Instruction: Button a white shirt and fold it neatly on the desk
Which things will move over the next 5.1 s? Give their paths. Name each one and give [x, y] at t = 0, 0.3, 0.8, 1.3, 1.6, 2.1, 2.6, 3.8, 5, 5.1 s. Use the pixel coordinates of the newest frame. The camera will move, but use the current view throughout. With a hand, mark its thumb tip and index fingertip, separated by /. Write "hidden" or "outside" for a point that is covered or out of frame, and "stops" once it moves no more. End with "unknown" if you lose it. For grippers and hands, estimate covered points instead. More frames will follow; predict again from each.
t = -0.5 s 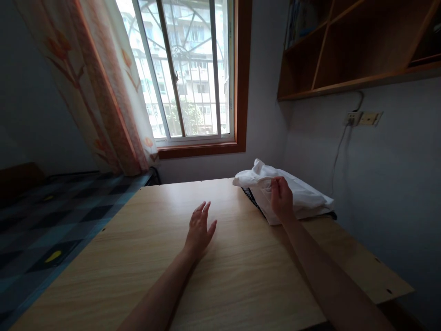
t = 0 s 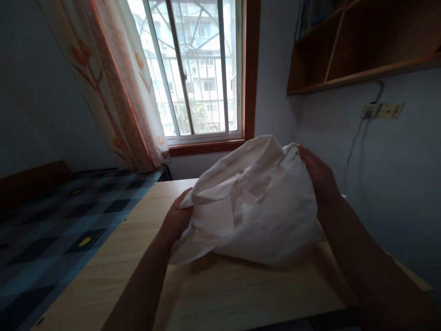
white long-sleeved shirt: [252, 204] [242, 234] [229, 274] [234, 279] [244, 277] [248, 271] [249, 264] [251, 270] stops

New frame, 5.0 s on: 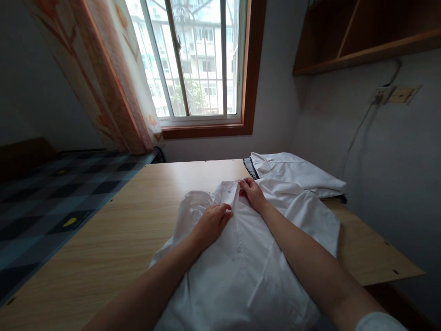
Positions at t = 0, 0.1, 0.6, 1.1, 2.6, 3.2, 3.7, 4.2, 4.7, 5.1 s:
white long-sleeved shirt: [241, 253] [241, 254] [240, 255] [245, 254] [237, 240] [233, 238] [231, 240] [219, 234] [225, 228] [228, 209]
left hand: [230, 214]/[232, 213] [231, 214]/[231, 213] [232, 214]/[231, 216] [238, 236]/[234, 239] [226, 206]/[227, 208] [217, 204]/[212, 199] [232, 232]/[229, 226] [161, 233]/[139, 246] [209, 246]/[215, 229] [222, 220]/[227, 213]
right hand: [239, 181]/[241, 183] [238, 182]/[241, 184] [237, 183]/[240, 185] [243, 179]/[245, 182] [232, 206]/[230, 209] [243, 192]/[241, 194] [240, 220]/[236, 208] [277, 217]/[277, 221] [246, 256]/[247, 255] [250, 221]/[244, 216]

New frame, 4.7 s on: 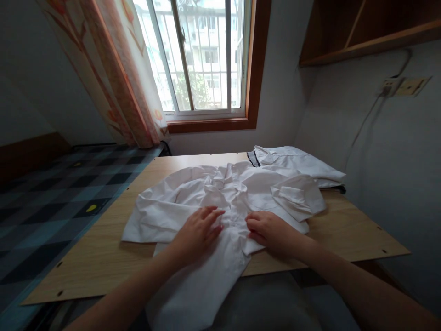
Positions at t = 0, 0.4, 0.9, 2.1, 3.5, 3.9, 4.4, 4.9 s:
white long-sleeved shirt: [231, 211] [233, 196] [231, 190] [231, 188] [230, 190] [227, 186] [230, 185] [232, 183]
left hand: [217, 225]/[221, 212] [227, 206]/[231, 200] [229, 204]/[233, 202] [233, 198]/[234, 203] [233, 200]/[230, 206] [200, 176]/[201, 180] [229, 208]/[222, 197] [220, 186]/[217, 196]
right hand: [249, 235]/[250, 235] [253, 207]/[248, 203] [238, 199]/[233, 197] [238, 201]/[238, 199] [236, 203]/[236, 204] [254, 182]/[253, 183] [244, 192]/[248, 190] [261, 182]/[253, 182]

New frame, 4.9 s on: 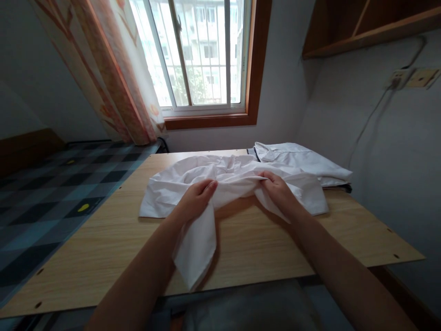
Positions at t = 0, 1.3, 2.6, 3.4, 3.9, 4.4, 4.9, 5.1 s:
left hand: [217, 185]/[214, 196] [223, 197]/[227, 184] [222, 206]/[227, 206] [232, 200]/[236, 195] [234, 196]/[233, 195] [231, 198]/[234, 199] stops
right hand: [261, 181]/[254, 181] [240, 194]/[237, 189] [239, 205]/[236, 206] [243, 189]/[245, 198] [238, 194]/[240, 200] [236, 199]/[235, 202] [237, 199]/[238, 205] [239, 201]/[240, 206]

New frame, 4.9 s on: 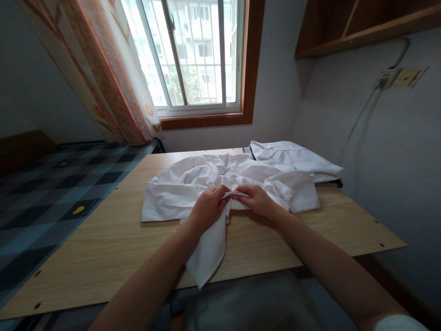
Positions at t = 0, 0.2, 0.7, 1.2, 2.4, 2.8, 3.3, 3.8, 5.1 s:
white long-sleeved shirt: [226, 183] [226, 183] [226, 182] [225, 182] [214, 211] [214, 217] [215, 222] hidden [95, 199]
left hand: [228, 196]/[228, 196] [229, 199]/[231, 198] [229, 195]/[230, 196] [227, 199]/[228, 198] [132, 225]/[130, 215] [198, 187]/[190, 171] [183, 156]/[179, 163] [232, 132]/[234, 125] [162, 170]/[151, 160]
right hand: [233, 197]/[234, 202] [235, 198]/[237, 203] [230, 200]/[234, 204] [229, 196]/[234, 207] [296, 235]/[306, 239] [246, 187]/[246, 177] [241, 171]/[242, 174] [224, 159]/[226, 131] [264, 175]/[261, 176]

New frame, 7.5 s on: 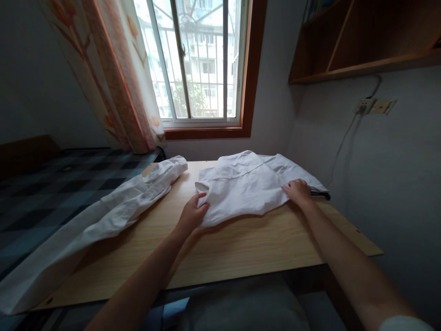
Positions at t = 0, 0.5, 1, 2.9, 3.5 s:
white shirt with chest pocket: [245, 186] [255, 213] [246, 243] hidden [240, 249]
left hand: [210, 202]/[207, 194] [178, 199]/[185, 194] [185, 190]/[180, 184] unknown
right hand: [283, 185]/[288, 187] [293, 289]/[301, 292] [270, 185]/[275, 182] unknown

